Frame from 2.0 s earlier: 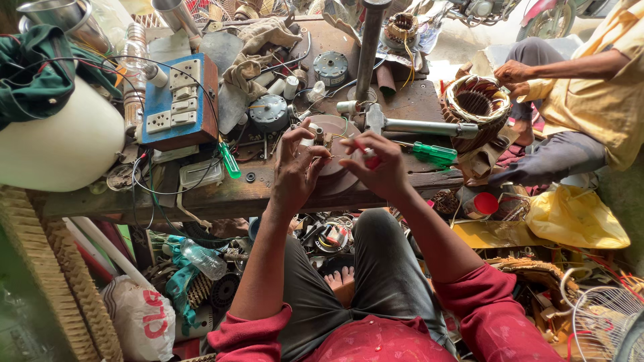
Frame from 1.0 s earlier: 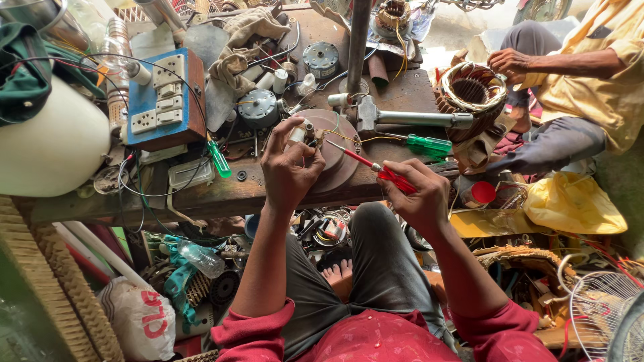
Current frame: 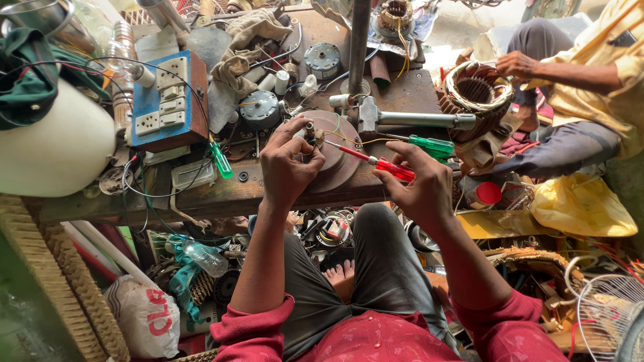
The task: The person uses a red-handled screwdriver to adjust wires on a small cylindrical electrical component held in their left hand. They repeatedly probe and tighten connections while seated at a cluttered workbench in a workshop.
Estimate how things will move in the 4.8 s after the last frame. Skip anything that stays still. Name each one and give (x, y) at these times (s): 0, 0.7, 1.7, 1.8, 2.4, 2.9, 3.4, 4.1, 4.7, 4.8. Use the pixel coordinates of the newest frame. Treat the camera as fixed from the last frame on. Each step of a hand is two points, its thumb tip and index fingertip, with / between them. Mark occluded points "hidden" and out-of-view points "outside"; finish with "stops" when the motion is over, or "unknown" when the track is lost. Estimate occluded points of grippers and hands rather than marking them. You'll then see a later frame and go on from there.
red-handled screwdriver: (372, 160) (370, 161) (371, 166) (370, 168) (371, 169) stops
right hand: (378, 172)/(390, 144) (375, 172)/(380, 157) (392, 174)/(388, 169) (389, 178)/(385, 173) (380, 186)/(385, 169) (382, 180)/(395, 166) (380, 184)/(403, 170) (380, 182)/(387, 171) (377, 186)/(389, 171) (376, 185)/(390, 171)

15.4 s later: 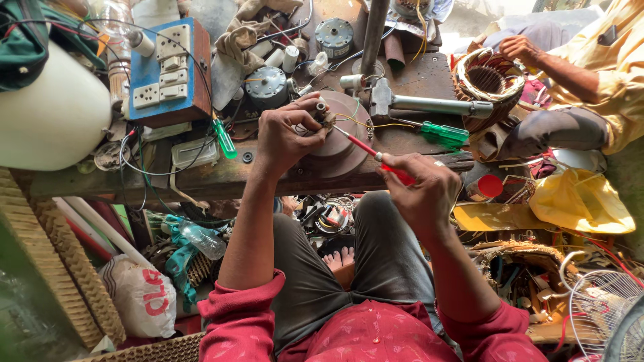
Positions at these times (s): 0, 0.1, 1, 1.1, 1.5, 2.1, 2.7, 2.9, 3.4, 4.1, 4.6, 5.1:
red-handled screwdriver: (378, 157) (379, 159) (377, 158) (378, 158) (377, 159) (381, 152) (384, 138) (385, 136) (386, 138) (385, 150) stops
right hand: (381, 169)/(387, 156) (379, 168)/(388, 150) (376, 171)/(386, 161) (377, 169)/(391, 157) (382, 170)/(396, 150) (383, 162)/(396, 149) (386, 148)/(396, 138) (386, 147)/(397, 138) (391, 146)/(399, 139) (388, 163)/(404, 161) (387, 160)/(403, 158) (385, 158)/(395, 159)

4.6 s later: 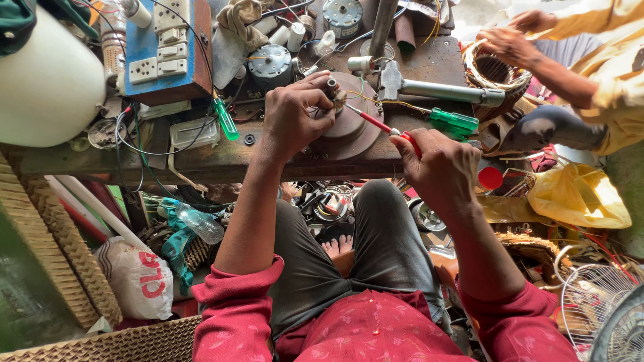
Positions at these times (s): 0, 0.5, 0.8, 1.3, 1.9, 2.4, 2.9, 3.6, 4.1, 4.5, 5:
red-handled screwdriver: (391, 131) (390, 135) (391, 135) (391, 139) (390, 139) (389, 140) (355, 127) (371, 121) (357, 115) (389, 120) (390, 133)
left hand: (330, 113)/(329, 106) (329, 115)/(329, 107) (329, 113)/(328, 106) (331, 114)/(330, 108) (330, 113)/(329, 107) (333, 117)/(329, 114) (332, 126)/(337, 115) (331, 117)/(332, 112) (336, 114)/(336, 107) (331, 116)/(327, 115) (326, 116)/(323, 117)
right hand: (395, 144)/(411, 143) (392, 143)/(403, 144) (400, 149)/(408, 135) (398, 153)/(405, 146) (389, 154)/(402, 137) (394, 160)/(394, 138) (355, 130)/(355, 109) (355, 118)/(361, 104) (353, 109)/(352, 108) (389, 131)/(401, 121) (394, 146)/(401, 128)

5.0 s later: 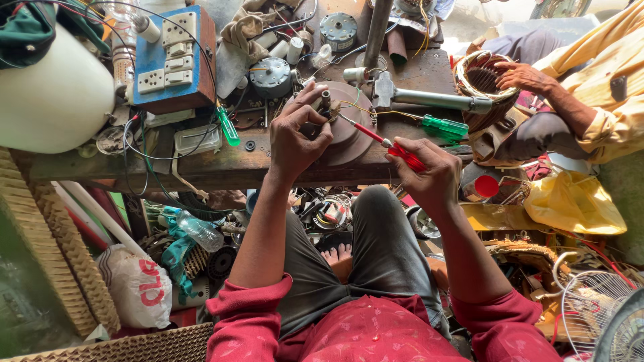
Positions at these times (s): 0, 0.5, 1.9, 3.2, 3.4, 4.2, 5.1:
right hand: (390, 156)/(397, 138) (385, 159)/(393, 141) (412, 159)/(427, 148) (403, 164)/(412, 150) (396, 169)/(413, 152) (400, 167)/(418, 147) (393, 161)/(400, 152)

